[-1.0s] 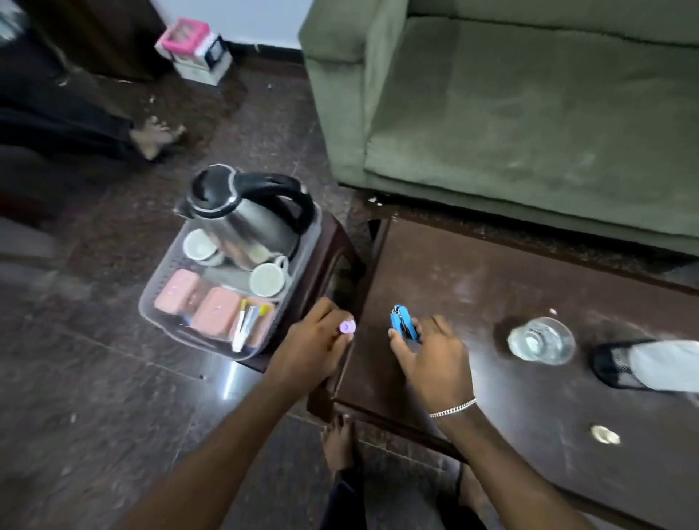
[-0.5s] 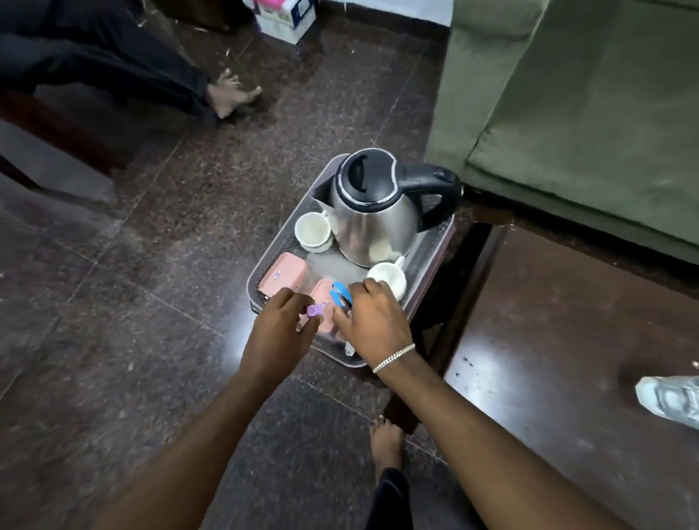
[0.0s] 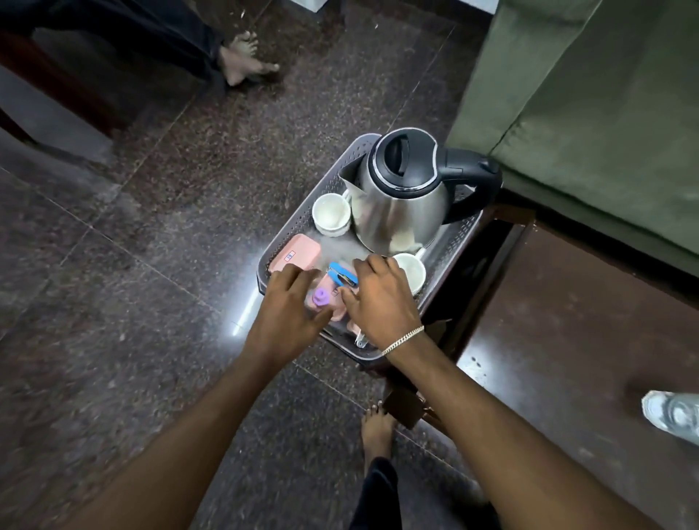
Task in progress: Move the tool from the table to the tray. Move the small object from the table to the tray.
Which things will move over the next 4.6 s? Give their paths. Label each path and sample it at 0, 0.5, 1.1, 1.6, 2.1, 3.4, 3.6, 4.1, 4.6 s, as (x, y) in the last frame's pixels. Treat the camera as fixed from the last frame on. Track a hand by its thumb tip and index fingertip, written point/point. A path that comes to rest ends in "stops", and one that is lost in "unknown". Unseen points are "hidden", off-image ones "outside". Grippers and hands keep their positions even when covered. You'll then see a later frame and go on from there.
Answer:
small cream-colored bottle: outside outside outside outside outside (520, 322) (424, 294) (291, 255) (292, 257)
left hand: (328, 311)/(316, 279) (501, 348)/(498, 295) outside outside outside (519, 323)/(522, 308) (415, 297)/(421, 284) (283, 269)/(283, 258) (293, 268)/(287, 246)
right hand: (343, 291)/(357, 271) (509, 350)/(537, 315) outside outside outside (525, 340)/(521, 311) (433, 310)/(425, 281) (297, 262)/(294, 252) (306, 260)/(303, 242)

